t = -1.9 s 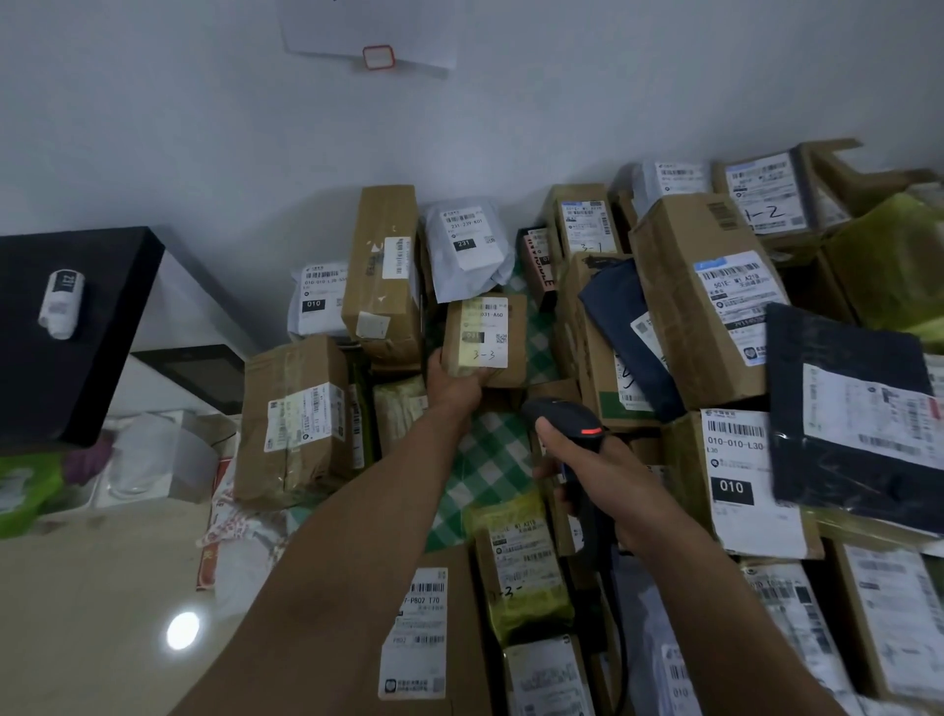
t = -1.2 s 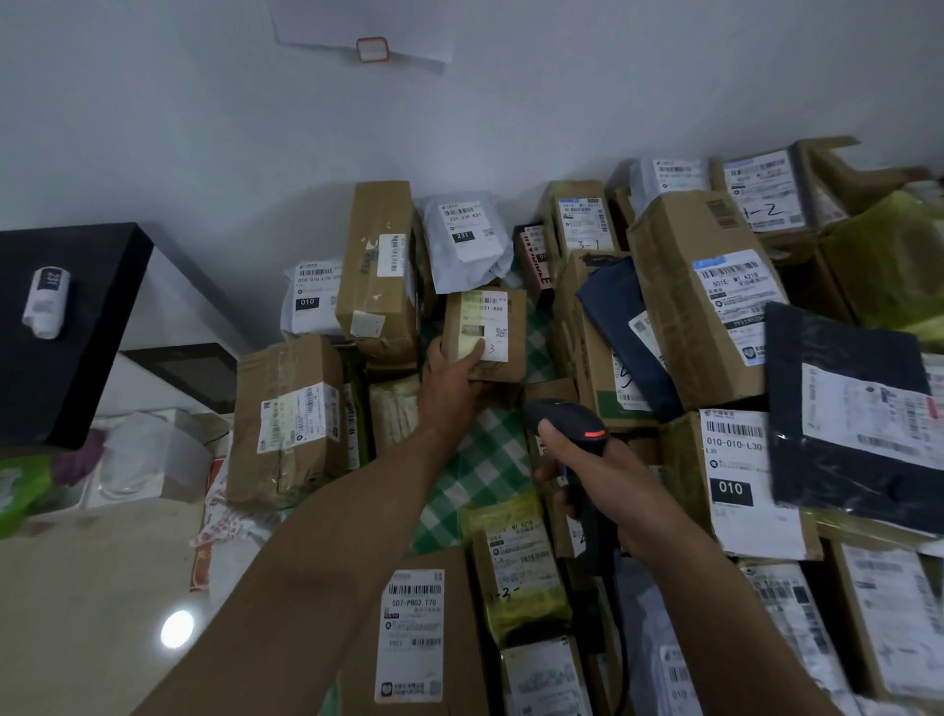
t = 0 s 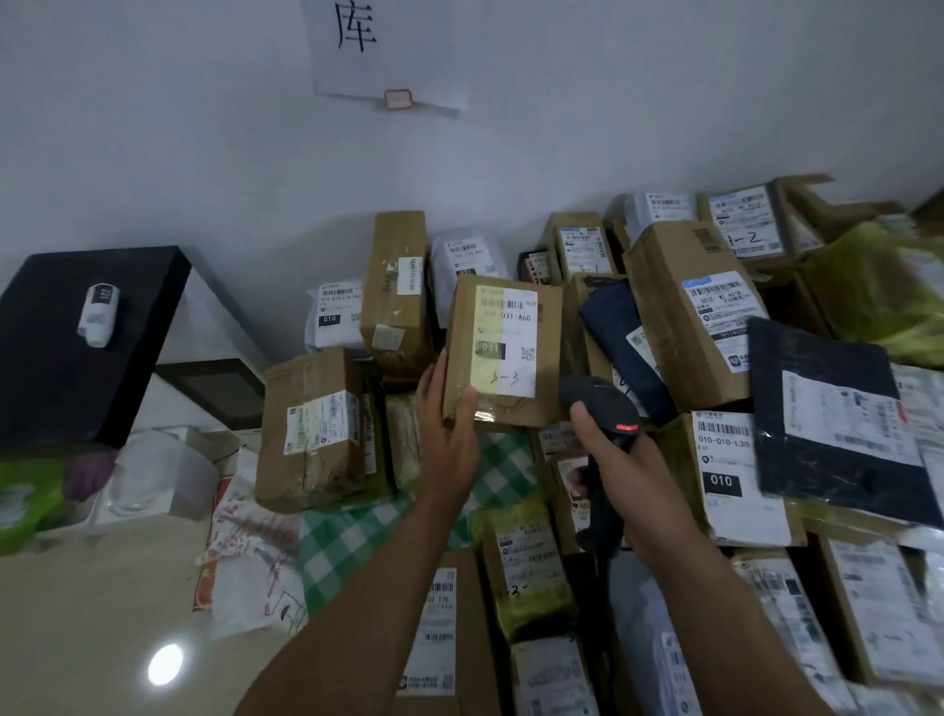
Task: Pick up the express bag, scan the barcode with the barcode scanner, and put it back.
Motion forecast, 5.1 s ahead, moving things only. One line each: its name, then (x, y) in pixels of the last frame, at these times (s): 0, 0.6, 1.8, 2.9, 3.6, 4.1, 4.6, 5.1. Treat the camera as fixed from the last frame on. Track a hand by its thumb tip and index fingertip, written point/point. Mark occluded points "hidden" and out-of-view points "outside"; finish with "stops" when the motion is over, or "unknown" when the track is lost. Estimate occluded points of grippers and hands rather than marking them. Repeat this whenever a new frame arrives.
black handheld barcode scanner: (605, 428) (602, 495) (580, 566) (566, 443) (576, 297) (588, 301) (597, 298) (606, 290)
cardboard box with yellow-white label marked 3-3: (503, 351) (509, 406) (473, 438) (532, 589) stops
white plastic express bag: (466, 260) (466, 260) (466, 260) (466, 260) (471, 270) (480, 276) (529, 286) (518, 279)
left hand: (464, 386)/(443, 352) (482, 516)/(436, 423) (449, 557)/(400, 473) (528, 512)/(479, 448) (479, 288)/(437, 269) (476, 298)/(479, 295) (502, 311)/(505, 304) (502, 306)/(457, 251)
right hand: (574, 407)/(567, 413) (567, 470)/(555, 459) (512, 528)/(509, 502) (500, 401)/(511, 420) (533, 265)/(538, 298) (551, 273)/(552, 313) (558, 281)/(559, 294) (560, 295)/(575, 271)

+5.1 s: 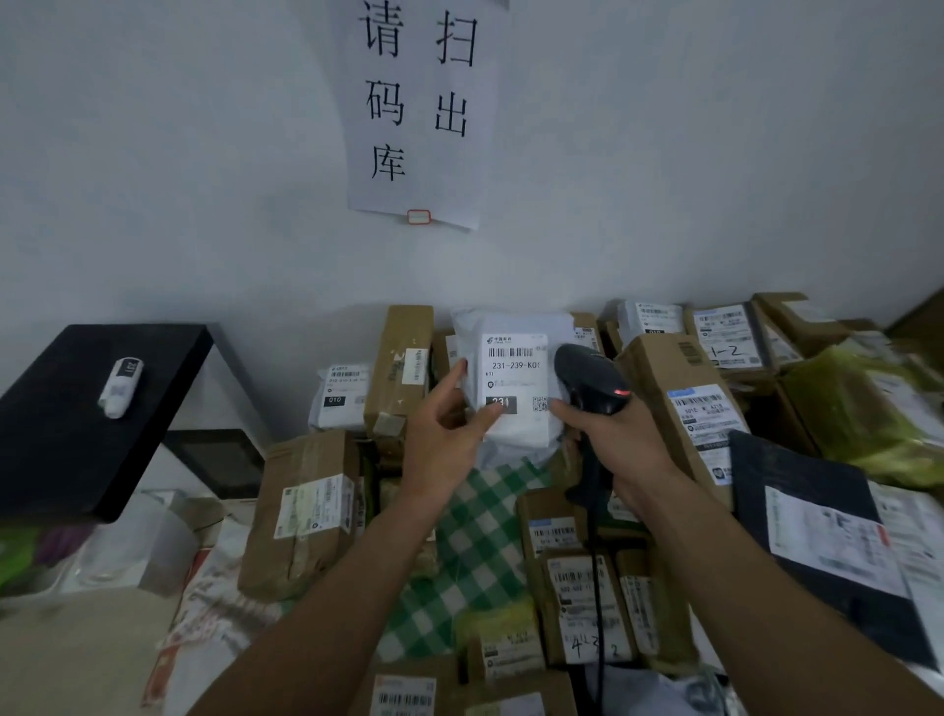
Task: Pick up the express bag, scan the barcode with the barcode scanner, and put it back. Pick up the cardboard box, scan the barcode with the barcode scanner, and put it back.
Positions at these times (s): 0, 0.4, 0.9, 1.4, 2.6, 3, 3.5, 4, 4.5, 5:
black handheld barcode scanner: (594, 402) (581, 408) (574, 418) (592, 421) (568, 433) (568, 431) (572, 425) (596, 403) (605, 412) (610, 461)
white plastic express bag: (515, 381) (492, 374) (481, 379) (497, 402) (515, 463) stops
small cardboard box with 231 label: (464, 352) (464, 352) (464, 352) (464, 352) (475, 362) (503, 361) (507, 360) (524, 354) (514, 360) (495, 372)
left hand: (499, 410)/(460, 356) (485, 402)/(446, 356) (478, 406)/(447, 366) (487, 430)/(460, 392) (491, 407)/(437, 397) (515, 387)/(485, 379) (511, 390)/(469, 378) (518, 424)/(492, 385) (516, 444)/(477, 370) (516, 449)/(460, 371)
right hand: (552, 404)/(566, 381) (542, 403)/(543, 392) (531, 421)/(534, 423) (556, 419)/(553, 415) (539, 423)/(537, 429) (541, 421)/(540, 424) (544, 416)/(542, 420) (566, 391)/(569, 387) (566, 398)/(572, 381) (573, 463)/(568, 457)

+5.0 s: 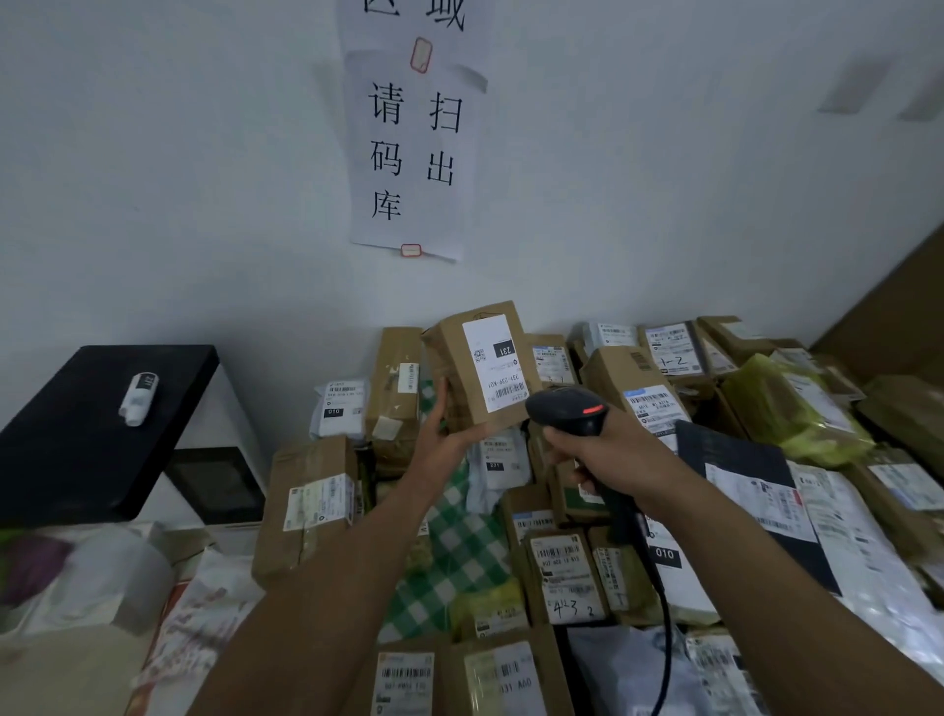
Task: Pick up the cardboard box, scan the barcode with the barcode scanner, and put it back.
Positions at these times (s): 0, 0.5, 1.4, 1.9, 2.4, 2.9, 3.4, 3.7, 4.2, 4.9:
black handheld barcode scanner: (575, 425) (571, 430) (558, 420) (556, 421) (534, 414) (517, 422) (542, 416) (550, 420) (560, 450) (529, 500)
small cardboard box with 231 label: (484, 368) (482, 370) (493, 372) (492, 377) (492, 390) stops
long cardboard box with small label: (395, 388) (395, 388) (395, 388) (395, 388) (395, 388) (398, 382) (451, 375) (488, 440) (489, 497) (434, 433)
left hand: (501, 434)/(452, 373) (495, 436)/(449, 376) (489, 402)/(473, 382) (480, 399)/(473, 389) (450, 399)/(446, 379) (422, 408)/(378, 403) (442, 436)/(404, 404) (459, 509)/(426, 456) (463, 573)/(439, 510) (410, 499)/(398, 432)
right hand: (547, 429)/(543, 425) (545, 440)/(540, 436) (535, 416)/(533, 419) (535, 416)/(534, 422) (511, 411)/(510, 407) (493, 424)/(492, 424) (510, 410)/(511, 407) (520, 419)/(529, 400) (512, 474)/(578, 412) (507, 521)/(508, 473)

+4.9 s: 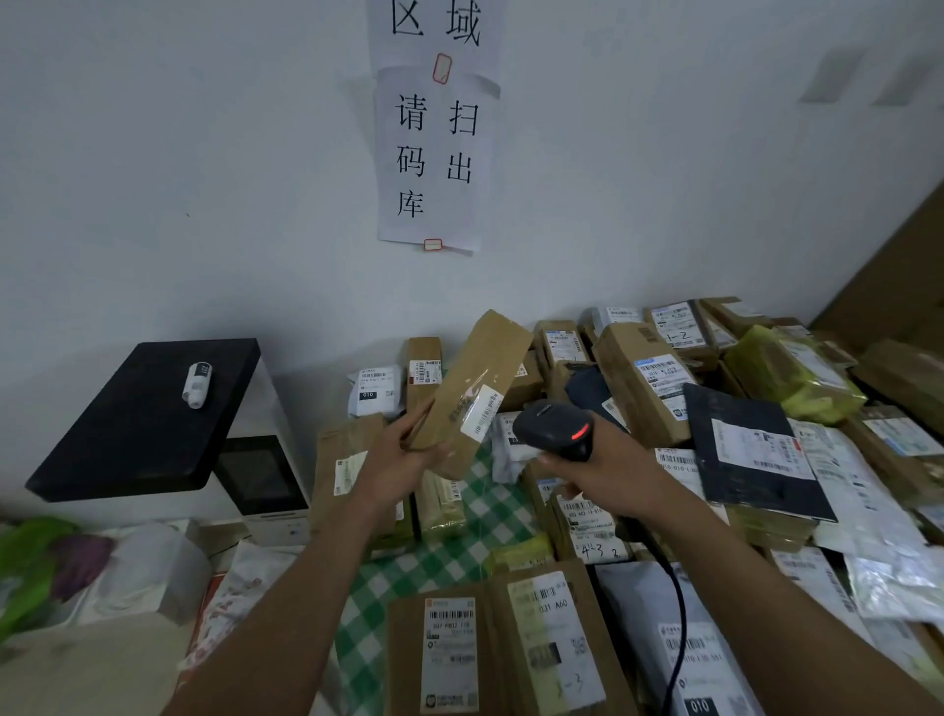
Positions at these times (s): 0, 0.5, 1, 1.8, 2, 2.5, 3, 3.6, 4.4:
black handheld barcode scanner: (561, 440) (544, 456) (540, 455) (588, 402) (587, 401) (573, 399) (538, 408) (549, 407) (565, 422)
long cardboard box with small label: (472, 393) (467, 394) (469, 394) (524, 340) (532, 330) (524, 337) stops
narrow taped cardboard box: (425, 372) (425, 372) (425, 372) (425, 372) (425, 372) (425, 372) (430, 369) (455, 369) (495, 386)
left hand: (456, 448)/(441, 393) (442, 432)/(435, 382) (440, 435)/(435, 384) (528, 374)/(512, 373) (536, 373)/(523, 367) (511, 391)/(506, 378) (458, 410)/(406, 399) (466, 409)/(431, 395) (473, 440)/(466, 397)
right hand: (542, 458)/(540, 419) (526, 481)/(529, 438) (526, 479)/(532, 436) (567, 407)/(568, 406) (566, 402)/(565, 399) (552, 398)/(550, 391) (519, 412)/(518, 401) (532, 414)/(530, 412) (544, 433)/(543, 406)

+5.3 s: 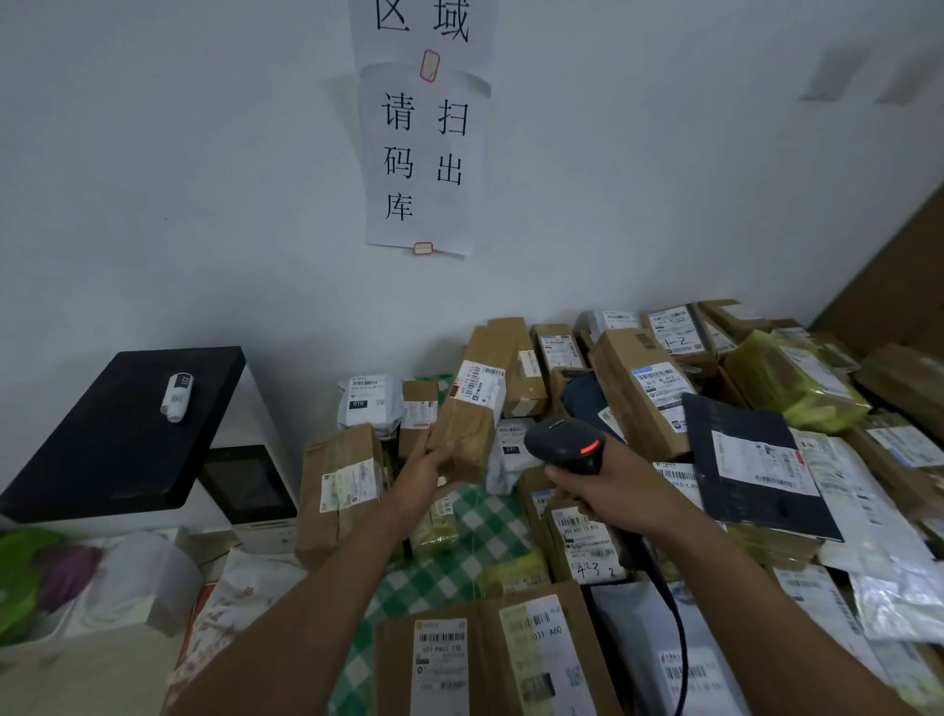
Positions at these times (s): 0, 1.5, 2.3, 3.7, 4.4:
black handheld barcode scanner: (571, 455) (536, 454) (544, 474) (538, 523) (580, 474)
narrow taped cardboard box: (472, 403) (524, 340) stops
small yellow-taped box: (435, 524) (430, 490) (456, 500) (464, 457) (520, 446)
left hand: (453, 446)/(448, 425) (459, 502)/(452, 481) (483, 530)/(442, 487) (451, 495)/(450, 426) (541, 448)/(519, 451)
right hand: (551, 469)/(544, 441) (516, 462)/(515, 445) (524, 485)/(522, 470) (515, 541)/(513, 495) (559, 482)/(559, 460)

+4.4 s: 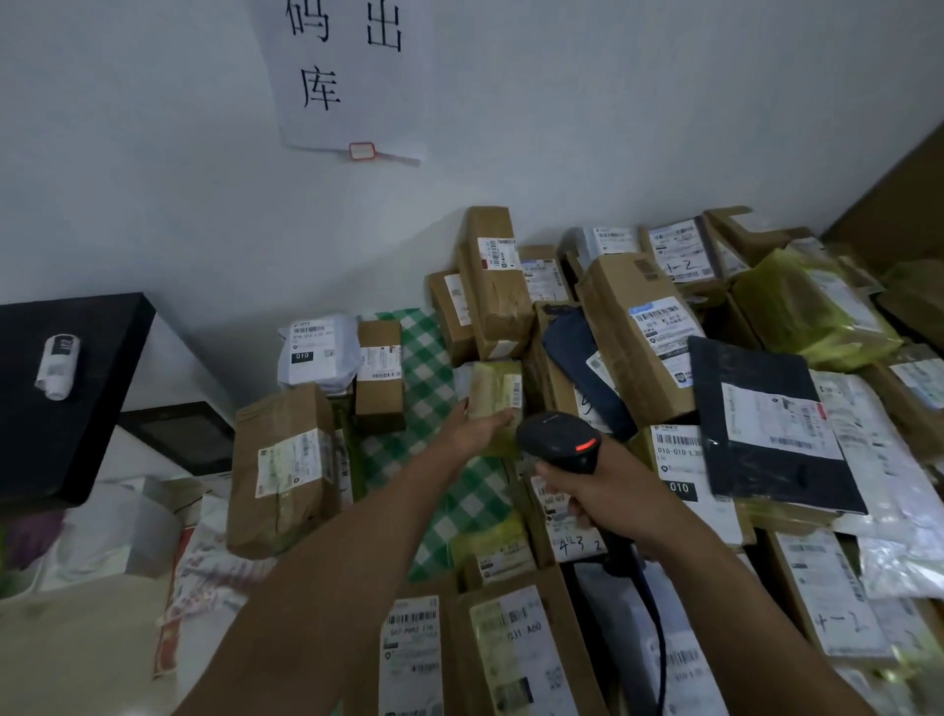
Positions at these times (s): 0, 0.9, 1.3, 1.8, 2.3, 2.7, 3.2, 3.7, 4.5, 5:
black handheld barcode scanner: (565, 453) (516, 466) (465, 528) (467, 579) (494, 597) (491, 607) (490, 603) (510, 594) (540, 584) (508, 601)
wide cardboard box with clear tape: (283, 468) (283, 468) (276, 471) (291, 470) (367, 491) (394, 481) (391, 477) (386, 459) (453, 459) (456, 468)
left hand: (518, 406)/(494, 406) (418, 442)/(406, 421) (302, 495)/(214, 479) (318, 525)/(254, 515) (359, 568)/(303, 492) (362, 553)/(325, 461) (362, 545)/(330, 454) (368, 523)/(328, 457) (462, 496)/(444, 472) (399, 520)/(392, 502)
right hand: (539, 465)/(538, 435) (490, 483)/(490, 451) (441, 557)/(441, 517) (439, 608)/(446, 559) (461, 625)/(473, 570) (463, 633)/(479, 566) (465, 633)/(482, 566) (484, 621)/(499, 562) (509, 612)/(524, 554) (483, 625)/(491, 576)

